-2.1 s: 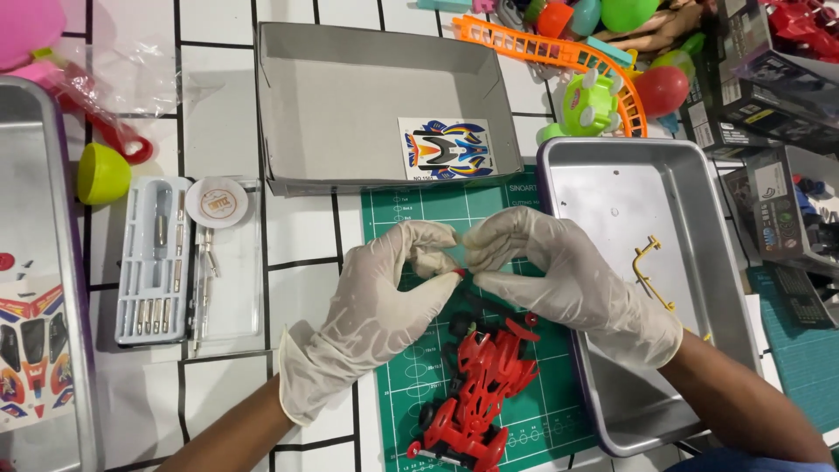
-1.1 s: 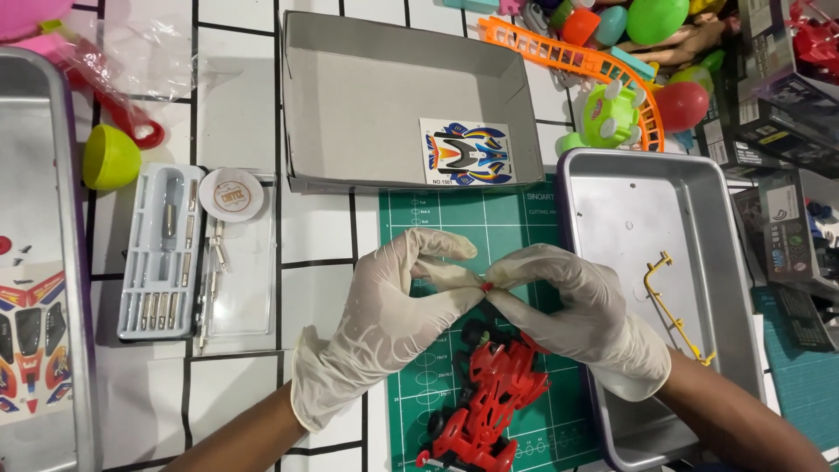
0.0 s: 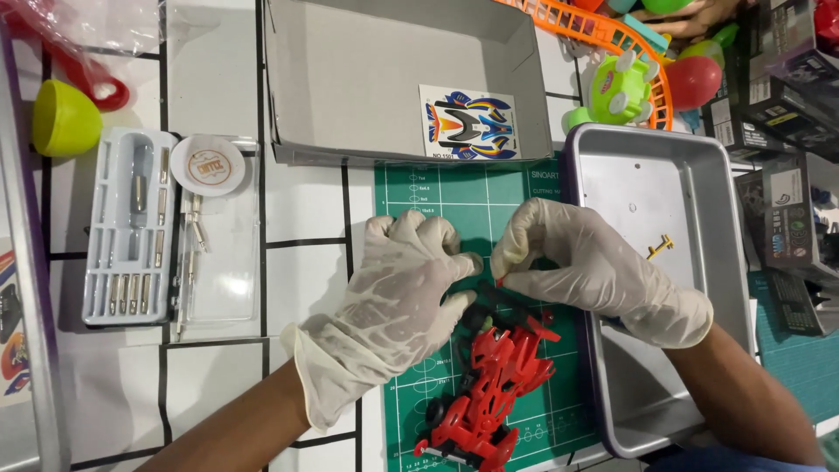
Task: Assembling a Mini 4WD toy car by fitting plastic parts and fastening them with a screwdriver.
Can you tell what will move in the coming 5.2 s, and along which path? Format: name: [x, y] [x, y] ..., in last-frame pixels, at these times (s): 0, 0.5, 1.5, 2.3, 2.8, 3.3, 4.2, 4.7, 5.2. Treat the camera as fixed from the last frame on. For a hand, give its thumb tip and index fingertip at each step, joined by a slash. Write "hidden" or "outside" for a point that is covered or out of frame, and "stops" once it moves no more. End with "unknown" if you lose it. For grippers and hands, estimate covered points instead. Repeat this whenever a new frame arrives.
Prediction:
red toy car: [492, 384] [514, 379] [513, 356] [504, 359] [507, 362] [498, 358] [511, 383] [499, 375] [498, 370]
small red roller: [499, 282] [536, 291] [519, 302] [501, 287] [504, 282] [496, 274] [499, 281] [494, 290] [493, 288]
blue-handled screwdriver: hidden hidden hidden hidden hidden hidden [653, 323] [593, 337] [585, 331]
left hand: [470, 305]/[463, 280] [514, 301]/[518, 286] [504, 304]/[492, 309] [489, 293]/[480, 305] [493, 290]/[496, 290] [485, 278]/[490, 285] [500, 286]/[507, 276] [490, 293]/[496, 283] [486, 290]/[489, 286]
right hand: [507, 283]/[524, 260] [548, 288]/[582, 264] [533, 299]/[575, 266] [509, 280]/[555, 255] [517, 277]/[554, 254] [542, 256]/[554, 225] [637, 322]/[648, 300] [585, 348]/[596, 304] [579, 335]/[589, 304]

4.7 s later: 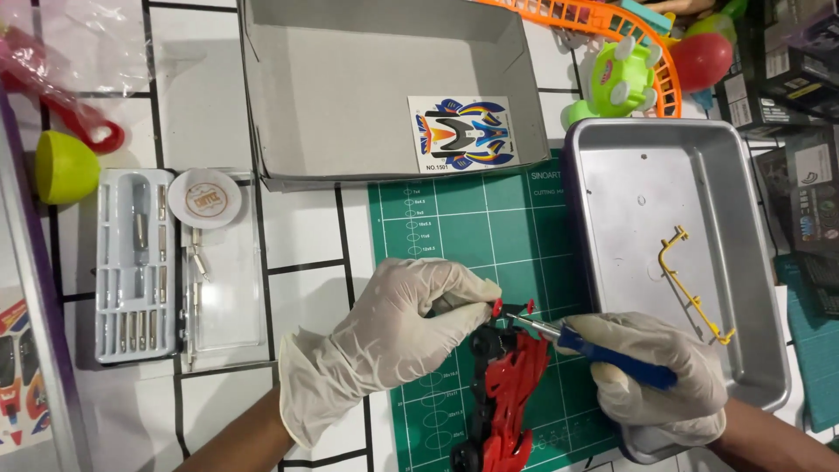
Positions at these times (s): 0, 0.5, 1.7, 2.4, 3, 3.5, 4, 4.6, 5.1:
red toy car: [506, 396] [505, 386] [506, 391] [503, 394] [503, 395] [510, 400] [519, 385] [551, 441] [542, 441]
small red roller: [497, 308] [495, 305] [489, 301] [483, 294] [484, 293] [487, 291] [494, 272] [525, 313] [517, 302]
blue-handled screwdriver: [603, 351] [596, 347] [562, 331] [562, 307] [565, 301] [587, 291] [654, 322] [639, 338] [627, 350]
left hand: [492, 311]/[498, 301] [489, 307]/[492, 304] [483, 306]/[488, 305] [477, 300]/[486, 296] [471, 299]/[482, 304] [479, 295]/[491, 288] [455, 290]/[502, 261] [541, 373]/[517, 296] [537, 367]/[516, 301]
right hand: [595, 362]/[604, 317] [589, 348]/[598, 315] [572, 341]/[558, 304] [558, 333]/[568, 290] [561, 327]/[553, 284] [579, 310]/[576, 298] [651, 341]/[650, 308] [606, 351]/[577, 305] [516, 318]/[508, 288]

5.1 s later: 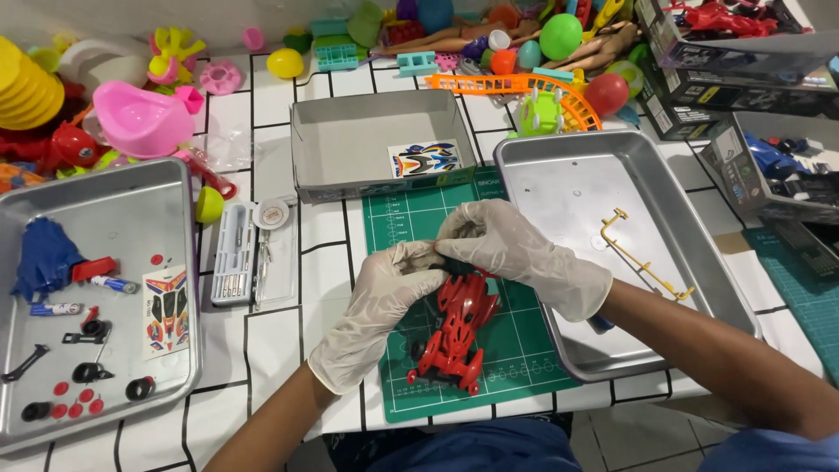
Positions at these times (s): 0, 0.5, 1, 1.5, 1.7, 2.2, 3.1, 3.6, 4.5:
red toy car: [458, 321] [425, 289] [411, 111] [379, 139] [377, 124] [425, 156] [831, 193] outside outside
small red roller: [433, 233] [420, 220] hidden hidden hidden hidden hidden hidden hidden
gray cardboard box with sticker sheet: [380, 143] [380, 143] [380, 143] [385, 157] [385, 157] [413, 181] [730, 231] outside outside
left hand: [452, 275]/[445, 243] [423, 247]/[405, 215] [282, 97]/[268, 88] [323, 149]/[301, 133] [305, 154]/[291, 140] [291, 149]/[288, 146] [638, 108]/[576, 110] outside/[752, 139] outside
right hand: [440, 249]/[439, 236] [436, 285]/[418, 219] [428, 117]/[449, 115] [387, 138]/[422, 138] [413, 106]/[444, 94] [528, 174]/[544, 122] outside outside outside

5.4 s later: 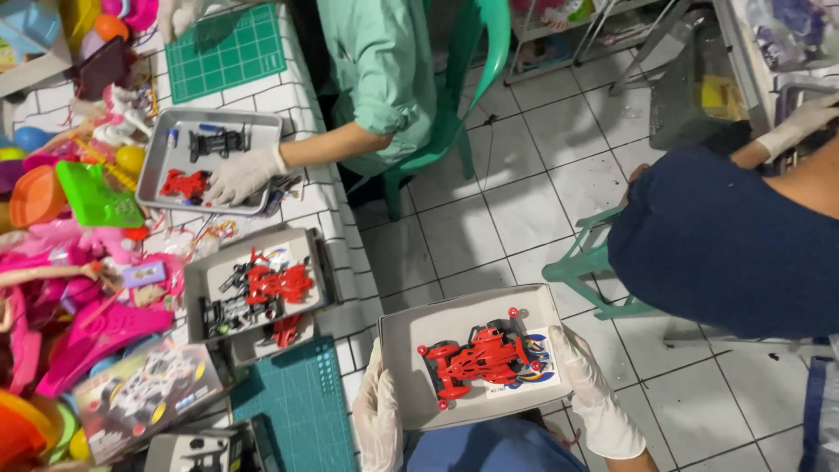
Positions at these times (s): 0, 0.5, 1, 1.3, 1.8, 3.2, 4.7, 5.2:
red toy car: [477, 359] [547, 188] [625, 62] [663, 20] [720, 6] [817, 13] hidden hidden
gray cardboard box with sticker sheet: [472, 357] [541, 191] [617, 63] [655, 22] [721, 6] [818, 9] hidden hidden
left hand: [390, 370]/[385, 341] [500, 141]/[483, 139] [572, 1]/[565, 13] outside outside [656, 55]/[637, 70] [498, 183]/[519, 181] [517, 336]/[514, 327]
right hand: [551, 325]/[535, 337] [626, 180]/[602, 190] [711, 62]/[700, 72] [745, 24]/[737, 47] [755, 28]/[772, 40] [810, 59]/[809, 58] [490, 182]/[493, 183] [453, 280]/[457, 283]

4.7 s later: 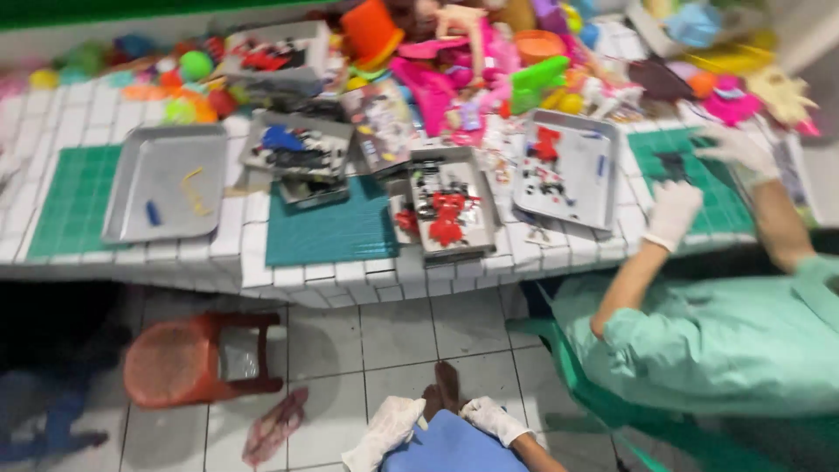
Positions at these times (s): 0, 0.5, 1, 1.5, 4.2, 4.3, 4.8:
gray cardboard box of blue and black car parts: [299, 147] [299, 147] [299, 147] [299, 147] [153, 188] [95, 181] [37, 204]
left hand: [424, 400]/[427, 426] [286, 404]/[299, 405] [100, 344]/[113, 342] [25, 240]/outside outside outside outside
right hand: [468, 413]/[466, 417] [372, 358]/[370, 363] [205, 308]/[201, 309] [186, 223]/[202, 217] [146, 210]/[157, 206] [94, 197]/[111, 187] [41, 210]/[68, 202]

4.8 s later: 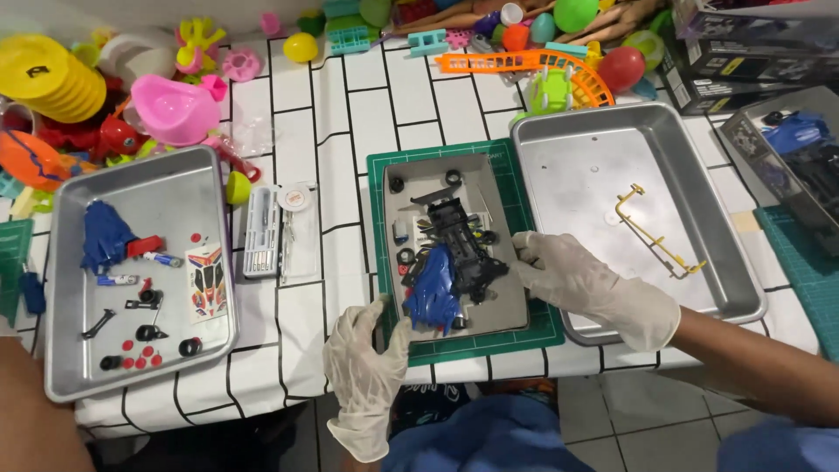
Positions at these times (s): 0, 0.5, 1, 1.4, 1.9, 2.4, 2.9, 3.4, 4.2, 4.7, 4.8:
gray cardboard box of blue and black car parts: [454, 245] [433, 269] [430, 268] [421, 262] [429, 262] [423, 256] [454, 182] [564, 129] [622, 119] [636, 124] [634, 120]
metal tray with yellow sprue: [632, 216] [632, 216] [632, 216] [632, 216] [632, 216] [632, 216] [632, 216] [631, 242] [648, 257] stops
left hand: [404, 319]/[384, 301] [357, 320]/[362, 352] [390, 260]/[365, 252] [386, 261]/[364, 241] [390, 255]/[369, 242] [393, 254]/[366, 237] [416, 185]/[389, 181] [524, 131]/[510, 123] [573, 110]/[568, 88] [576, 122]/[583, 82] [579, 114]/[577, 78]
right hand: [506, 264]/[509, 242] [493, 300]/[492, 240] [491, 273]/[496, 224] [460, 264]/[483, 226] [420, 264]/[448, 210] [532, 286]/[548, 242] [604, 326]/[604, 299] [571, 346]/[577, 339] [663, 152]/[696, 98] [659, 140]/[662, 105] [658, 133]/[661, 99]

